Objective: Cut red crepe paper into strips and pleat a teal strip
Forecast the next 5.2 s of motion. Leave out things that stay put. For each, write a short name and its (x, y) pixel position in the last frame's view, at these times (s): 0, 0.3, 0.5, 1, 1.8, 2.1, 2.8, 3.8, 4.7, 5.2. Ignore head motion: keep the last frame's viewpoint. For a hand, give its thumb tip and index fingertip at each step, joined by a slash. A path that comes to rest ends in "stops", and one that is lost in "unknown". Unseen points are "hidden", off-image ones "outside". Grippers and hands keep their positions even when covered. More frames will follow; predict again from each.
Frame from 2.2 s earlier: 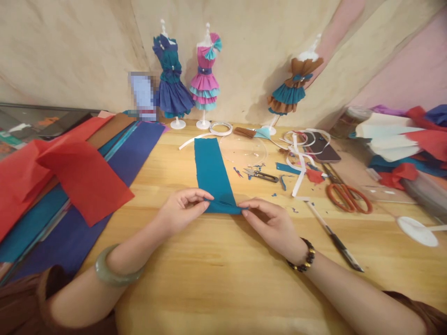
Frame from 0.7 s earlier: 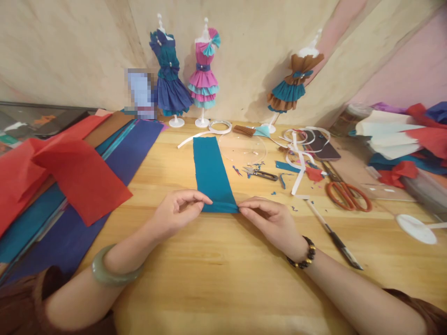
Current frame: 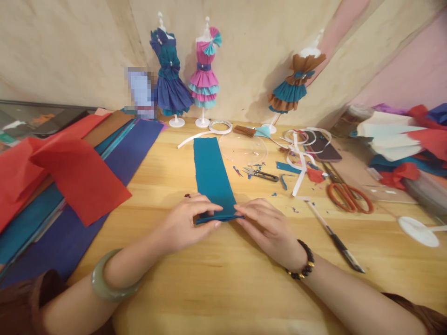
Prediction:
left hand: (219, 221)/(223, 212) (217, 218)/(222, 220) (219, 220)/(224, 222) (219, 219)/(225, 221) (216, 219)/(219, 216) (207, 209)/(220, 206) (209, 210)/(220, 214) (217, 218)/(221, 217) (217, 215)/(219, 222) (217, 214)/(216, 214)
right hand: (241, 219)/(230, 208) (237, 222)/(227, 207) (232, 226)/(224, 211) (234, 222)/(227, 221) (235, 220)/(230, 218) stops

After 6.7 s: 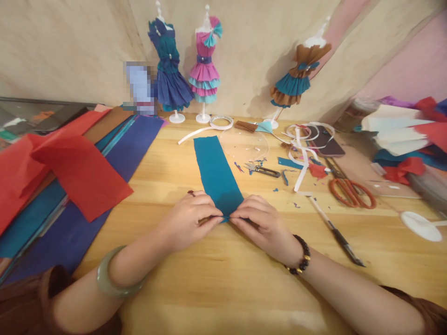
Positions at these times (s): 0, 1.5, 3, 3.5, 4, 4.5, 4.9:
left hand: (221, 217)/(224, 220) (219, 213)/(224, 212) (216, 211)/(224, 210) (213, 209)/(219, 212) (215, 208)/(218, 205) (213, 209)/(216, 203) (212, 207)/(215, 202)
right hand: (234, 220)/(230, 221) (240, 215)/(236, 213) (244, 213)/(238, 213) (238, 214)/(235, 213) (238, 210)/(235, 208) stops

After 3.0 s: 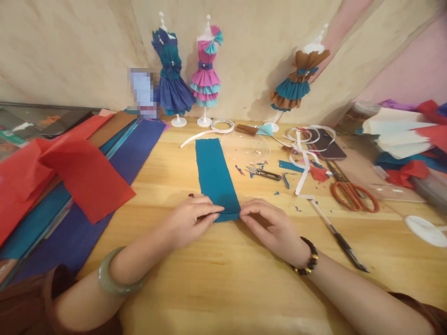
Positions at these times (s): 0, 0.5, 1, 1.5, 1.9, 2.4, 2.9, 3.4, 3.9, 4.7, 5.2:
left hand: (217, 214)/(225, 214) (214, 212)/(220, 215) (216, 211)/(219, 208) (214, 212)/(217, 206) (213, 210)/(216, 205) (213, 209)/(216, 203) (211, 207)/(215, 204) (212, 206)/(214, 209) (213, 211)/(216, 207) (222, 216)/(227, 218) (220, 215)/(224, 215)
right hand: (244, 216)/(239, 216) (239, 218)/(236, 217) (239, 214)/(236, 211) (238, 214)/(235, 211) (237, 212)/(236, 210) (239, 212)/(236, 207) (239, 212)/(234, 208) (238, 211)/(236, 211) (238, 212)/(235, 214) (231, 218)/(227, 218) (233, 215)/(230, 218)

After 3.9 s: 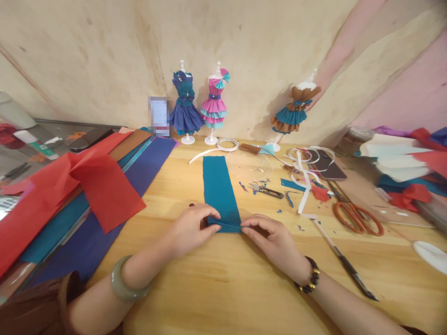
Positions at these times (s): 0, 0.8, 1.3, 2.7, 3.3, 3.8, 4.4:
left hand: (219, 225)/(221, 222) (227, 231)/(232, 233) (226, 229)/(229, 230) (218, 219)/(219, 216) (216, 216)/(217, 213) (213, 216)/(216, 214) (219, 221)/(217, 218)
right hand: (243, 227)/(240, 229) (236, 233)/(232, 233) (238, 230)/(235, 233) (249, 223)/(244, 219) (250, 223)/(245, 218) (251, 225)/(244, 223) (247, 226)/(245, 224)

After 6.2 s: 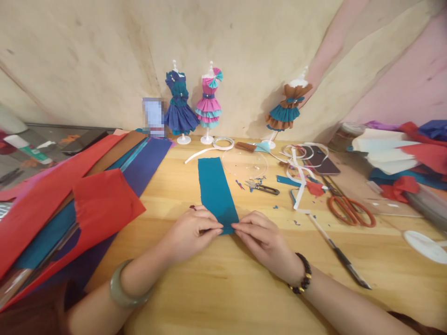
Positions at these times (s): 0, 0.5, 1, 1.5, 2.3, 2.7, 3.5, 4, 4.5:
left hand: (222, 229)/(227, 233) (212, 220)/(217, 221) (215, 227)/(218, 229) (216, 223)/(218, 221) (214, 218)/(215, 220) (215, 220)/(215, 221) (224, 230)/(226, 230) (227, 232)/(229, 236) (226, 232)/(228, 236)
right hand: (240, 231)/(229, 228) (247, 226)/(236, 232) (239, 229)/(234, 227) (239, 226)/(236, 224) (241, 223)/(237, 223) (243, 224)/(239, 225) (238, 232)/(231, 230) (234, 234)/(228, 232) (235, 234)/(228, 231)

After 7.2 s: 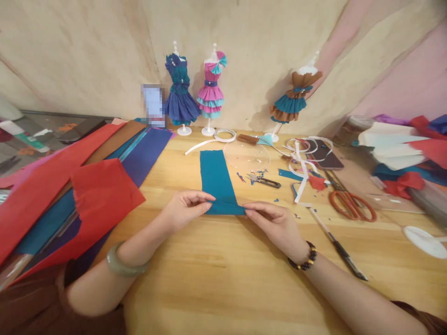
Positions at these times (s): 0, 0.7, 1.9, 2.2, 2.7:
left hand: (213, 207)/(215, 202) (211, 206)/(214, 203) (222, 223)/(226, 224) (224, 227)/(227, 230) (223, 224)/(224, 226)
right hand: (247, 212)/(242, 208) (246, 215)/(241, 210) (240, 226)/(229, 212) (233, 228)/(225, 222) (235, 226)/(229, 224)

